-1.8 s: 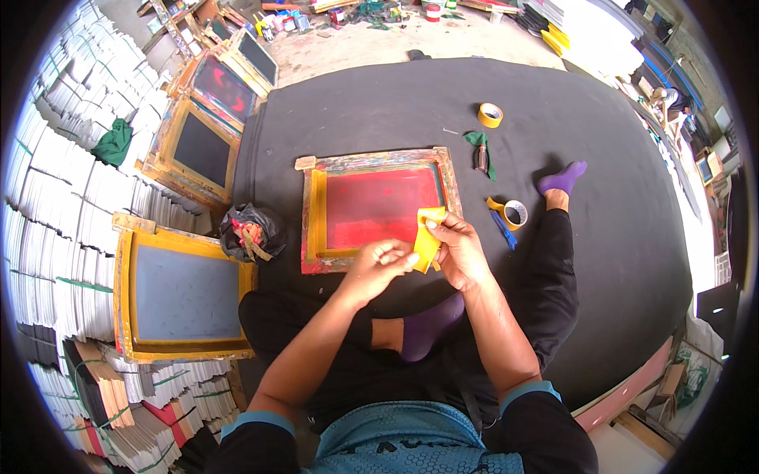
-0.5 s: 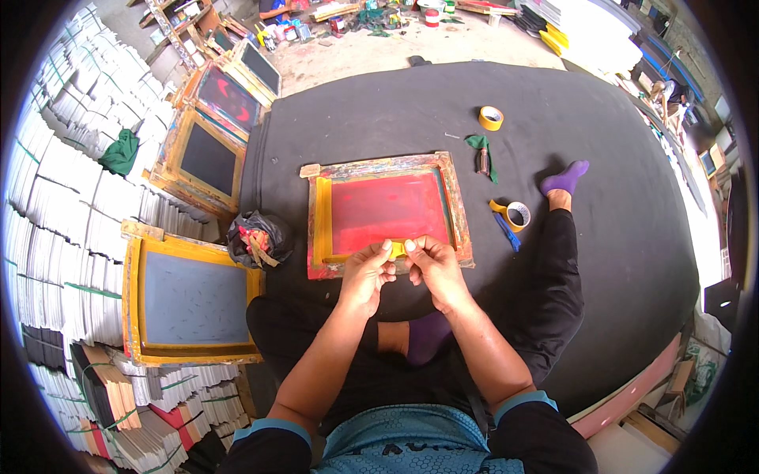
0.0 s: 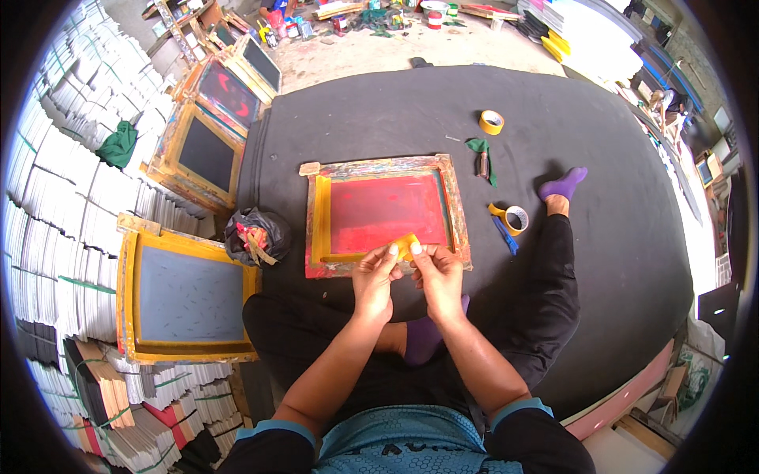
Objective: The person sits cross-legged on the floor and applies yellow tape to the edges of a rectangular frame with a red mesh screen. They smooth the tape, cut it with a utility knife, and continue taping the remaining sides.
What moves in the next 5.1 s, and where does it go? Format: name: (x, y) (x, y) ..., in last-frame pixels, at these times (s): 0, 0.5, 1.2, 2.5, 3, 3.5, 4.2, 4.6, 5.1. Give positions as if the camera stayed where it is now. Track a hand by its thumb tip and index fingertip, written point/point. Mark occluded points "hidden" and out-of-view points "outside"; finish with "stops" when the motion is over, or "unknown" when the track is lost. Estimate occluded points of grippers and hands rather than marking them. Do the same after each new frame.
strip of yellow tape: (404, 246) (417, 249) (408, 249) (384, 244) (381, 252) (383, 247) (384, 256) (384, 257) (384, 272)
left hand: (393, 247)/(398, 245) (390, 256)/(403, 262) (394, 262)/(388, 253) (311, 245)/(312, 246) (311, 251)/(310, 249) (307, 251)/(298, 241) (313, 264)/(312, 258) (316, 263)/(315, 259) (313, 278)/(314, 276)
right hand: (417, 243)/(415, 252) (422, 225)/(427, 229) (448, 234)/(455, 229) (466, 230)/(467, 229) (463, 244)/(465, 243) (459, 246)/(463, 236) (459, 251)/(458, 247) (461, 251)/(460, 247) (464, 265)/(460, 260)

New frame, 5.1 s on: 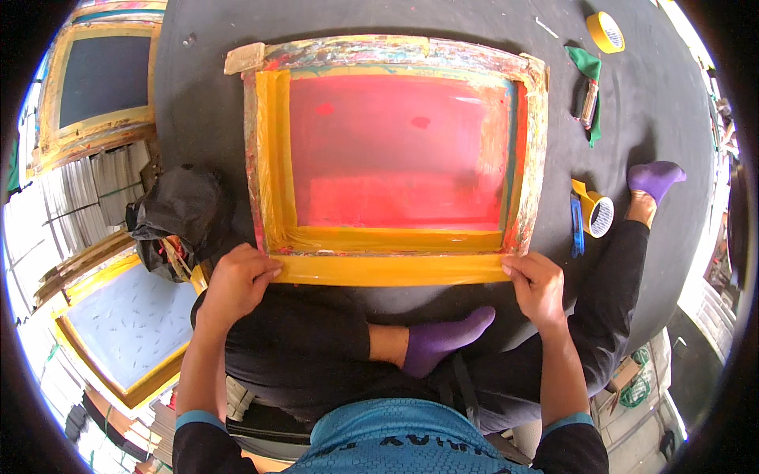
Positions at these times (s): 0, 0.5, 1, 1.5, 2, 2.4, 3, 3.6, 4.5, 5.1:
strip of yellow tape: (389, 270) (389, 250) (391, 247) (390, 250) (392, 251) (392, 250) (391, 250) (382, 247) (401, 254) (402, 256)
left hand: (274, 271)/(276, 265) (276, 252)/(280, 246) (277, 249)/(284, 245) (275, 250)/(281, 247) (275, 251)/(280, 249) (275, 251)/(276, 249) (265, 262)/(276, 245) (364, 274)/(359, 247) (309, 255)/(307, 235) (301, 248)/(303, 239)
right hand: (512, 268)/(509, 259) (512, 256)/(509, 247) (508, 256)/(501, 249) (507, 259)/(500, 255) (509, 258)/(502, 257) (506, 255)/(506, 256) (506, 256)/(510, 250) (398, 274)/(399, 249) (482, 265)/(491, 239) (502, 249)/(495, 242)

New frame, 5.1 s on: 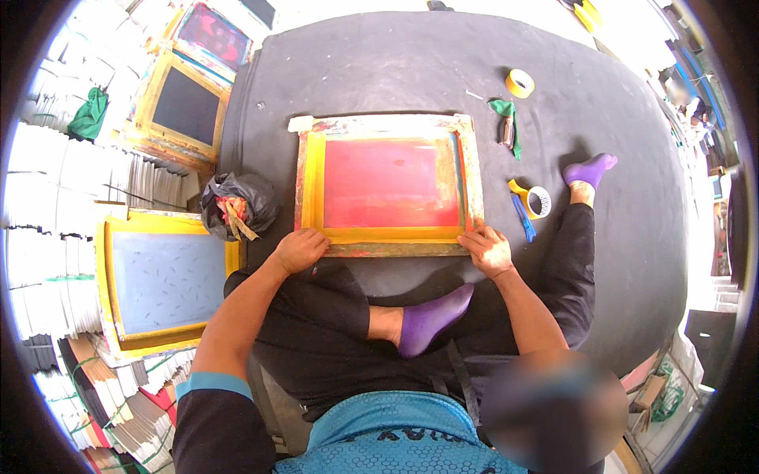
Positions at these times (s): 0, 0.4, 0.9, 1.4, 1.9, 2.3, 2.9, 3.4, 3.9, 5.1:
strip of yellow tape: (393, 239) (394, 242) (393, 241) (338, 194) stops
wooden frame with red mesh screen: (389, 184) (389, 184) (389, 184) (389, 184) (389, 184) (389, 184) (389, 184) (389, 184) (389, 184) (387, 158)
left hand: (321, 250)/(324, 243) (319, 254)/(325, 241) (316, 265)/(313, 252) (391, 282)/(403, 242) (367, 287)/(365, 242) (351, 280)/(328, 240) (329, 262)/(298, 235) (315, 238)/(300, 243) (309, 233)/(300, 236) (331, 190)/(316, 185)
right hand: (470, 246)/(462, 240) (470, 256)/(463, 240) (474, 260)/(472, 244) (428, 277)/(414, 241) (430, 279)/(418, 242) unknown

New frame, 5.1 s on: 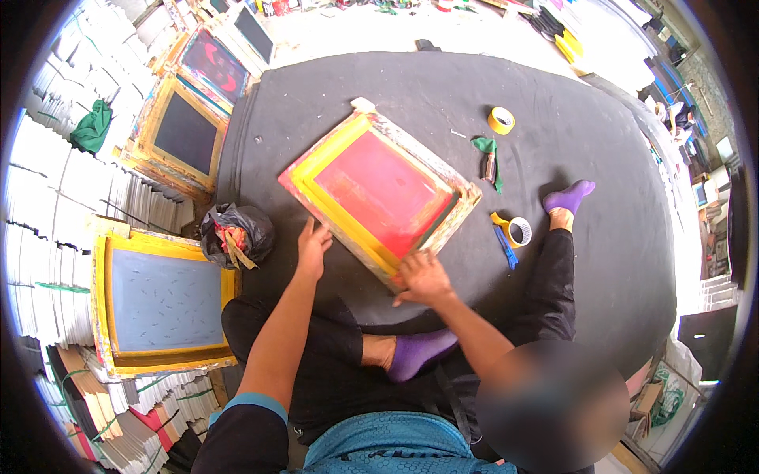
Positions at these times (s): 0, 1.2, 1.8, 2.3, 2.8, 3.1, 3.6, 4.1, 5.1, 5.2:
wooden frame with red mesh screen: (379, 194) (387, 212) stops
left hand: (327, 224)/(311, 218) (402, 299)/(399, 273) (401, 299)/(397, 278) (410, 289)/(407, 273) (263, 251)/(263, 248) (241, 236)/(238, 236) (239, 230)/(234, 232) (429, 288)/(426, 270) (434, 285)/(436, 263) (435, 285)/(436, 263)
right hand: (400, 302)/(402, 265) (450, 260)/(455, 260) (455, 265)/(458, 264) (425, 276)/(427, 274) (307, 270)/(307, 260) (304, 283)/(304, 273) (343, 274)/(346, 266) (461, 258)/(469, 259) stops

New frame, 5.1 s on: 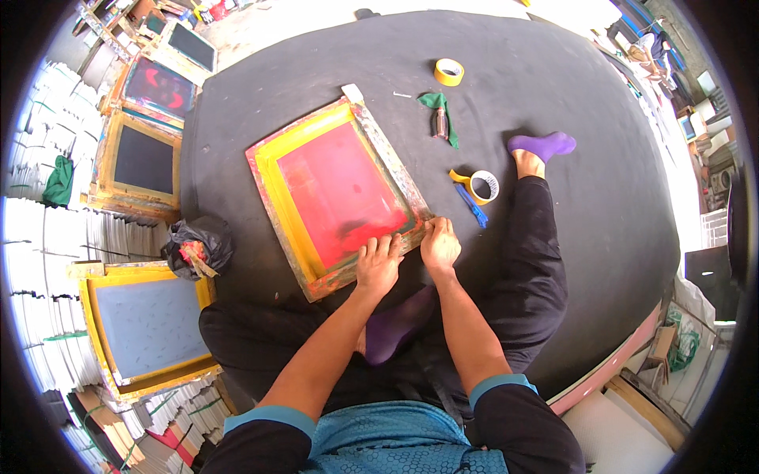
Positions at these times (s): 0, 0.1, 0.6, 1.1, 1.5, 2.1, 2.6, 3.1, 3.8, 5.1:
black-handled pliers: (440, 122) (440, 122) (440, 122) (440, 122) (440, 122) (440, 122) (441, 121) (442, 122) (452, 204) (434, 266)
screwdriver with reddish handle: (441, 122) (441, 122) (441, 122) (441, 122) (441, 122) (441, 122) (437, 118) (388, 116) stops
left hand: (401, 257)/(397, 234) (401, 257)/(398, 234) (399, 258)/(397, 234) (396, 259)/(395, 234) (402, 253)/(396, 233) (421, 242)/(418, 225) (426, 247)/(421, 229) (426, 245)/(421, 226) (418, 234)/(414, 229) (414, 233)/(411, 228)
right hand: (428, 223)/(432, 224) (430, 223)/(434, 224) (429, 224)/(433, 226) (428, 224)/(431, 223) (431, 219)/(433, 220) (425, 189)/(433, 189) (431, 133)/(442, 136) (431, 133)/(450, 128) (448, 217)/(449, 206) (432, 258)/(421, 260)

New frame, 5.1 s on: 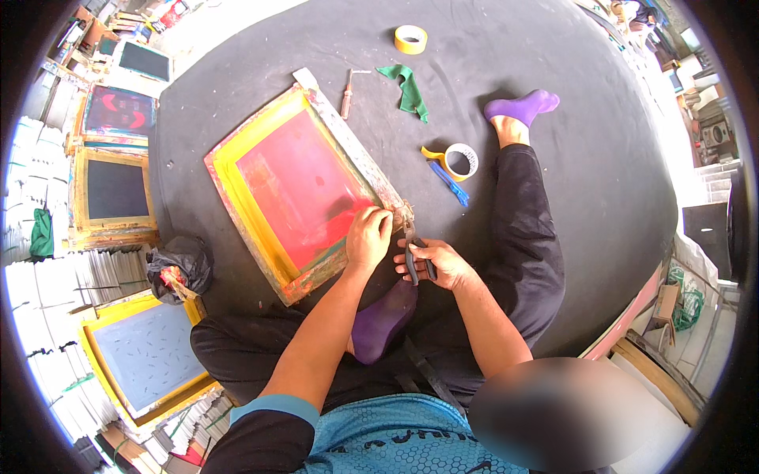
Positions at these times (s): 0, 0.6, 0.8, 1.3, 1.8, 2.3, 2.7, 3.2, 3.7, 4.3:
black-handled pliers: (414, 252) (413, 243) (418, 239) (414, 231) (415, 234) (420, 235) (340, 258) (189, 294) (208, 285) (404, 247)
left hand: (390, 216)/(386, 212) (390, 213)/(386, 209) (391, 212)/(388, 209) (395, 211)/(392, 209) (395, 213)/(391, 210) (391, 212)/(390, 210) (323, 229)/(330, 227) (180, 268)/(184, 271) (171, 262)/(166, 262) (377, 255)/(368, 232)
right hand: (411, 243)/(401, 244) (409, 247)/(407, 250) (414, 247)/(422, 249) (417, 243)/(427, 241) (419, 245)/(431, 244) (415, 241)/(419, 248) (341, 266)/(346, 265) (195, 294)/(207, 291) (207, 278)/(217, 277) (406, 229)/(398, 238)

